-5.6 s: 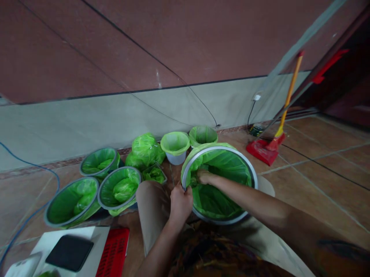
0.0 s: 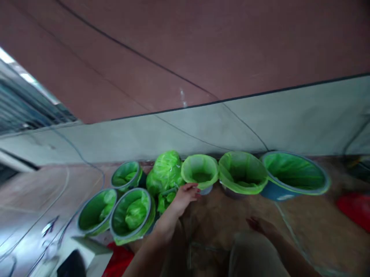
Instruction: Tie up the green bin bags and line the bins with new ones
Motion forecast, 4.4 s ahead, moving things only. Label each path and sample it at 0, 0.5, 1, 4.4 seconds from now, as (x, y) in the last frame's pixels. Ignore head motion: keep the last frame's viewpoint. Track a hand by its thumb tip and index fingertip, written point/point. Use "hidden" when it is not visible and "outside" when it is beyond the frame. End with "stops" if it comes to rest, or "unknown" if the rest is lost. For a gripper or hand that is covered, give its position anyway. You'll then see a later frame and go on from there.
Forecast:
blue bin: (134, 217) (128, 218) (124, 219) (182, 222)
grey bin rim ring: (131, 212) (126, 214) (124, 215) (202, 172)
filled green drawstring bin bag: (134, 214) (127, 216) (122, 218) (177, 218)
right hand: (252, 217)/(252, 217) (181, 196)/(182, 197) (147, 212)/(148, 216) unknown

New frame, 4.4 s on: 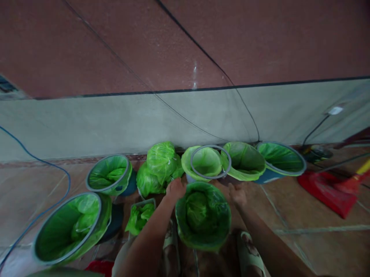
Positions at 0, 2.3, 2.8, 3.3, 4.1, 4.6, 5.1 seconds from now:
blue bin: (202, 218) (219, 222) stops
filled green drawstring bin bag: (202, 215) (205, 207) (207, 210) (209, 211) (210, 215) (211, 213) (213, 211)
left hand: (184, 184)/(181, 184) (175, 189)/(174, 191) (176, 185)/(178, 184) (190, 190)/(189, 178) (195, 187)/(189, 172) unknown

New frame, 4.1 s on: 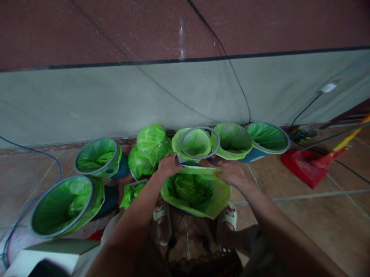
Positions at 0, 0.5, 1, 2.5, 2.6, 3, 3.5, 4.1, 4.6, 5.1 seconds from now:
filled green drawstring bin bag: (195, 191) (196, 189) (197, 187) (196, 192) (195, 192) (195, 193) (196, 184) (192, 186) (193, 188) (191, 184)
right hand: (215, 173)/(218, 168) (215, 169)/(214, 172) (211, 172)/(215, 176) (208, 167)/(209, 167) (202, 172)/(204, 170) (202, 179)/(202, 180) (212, 173)/(211, 175) (209, 185)/(217, 189) (212, 180)/(215, 184) (220, 156)/(217, 160)

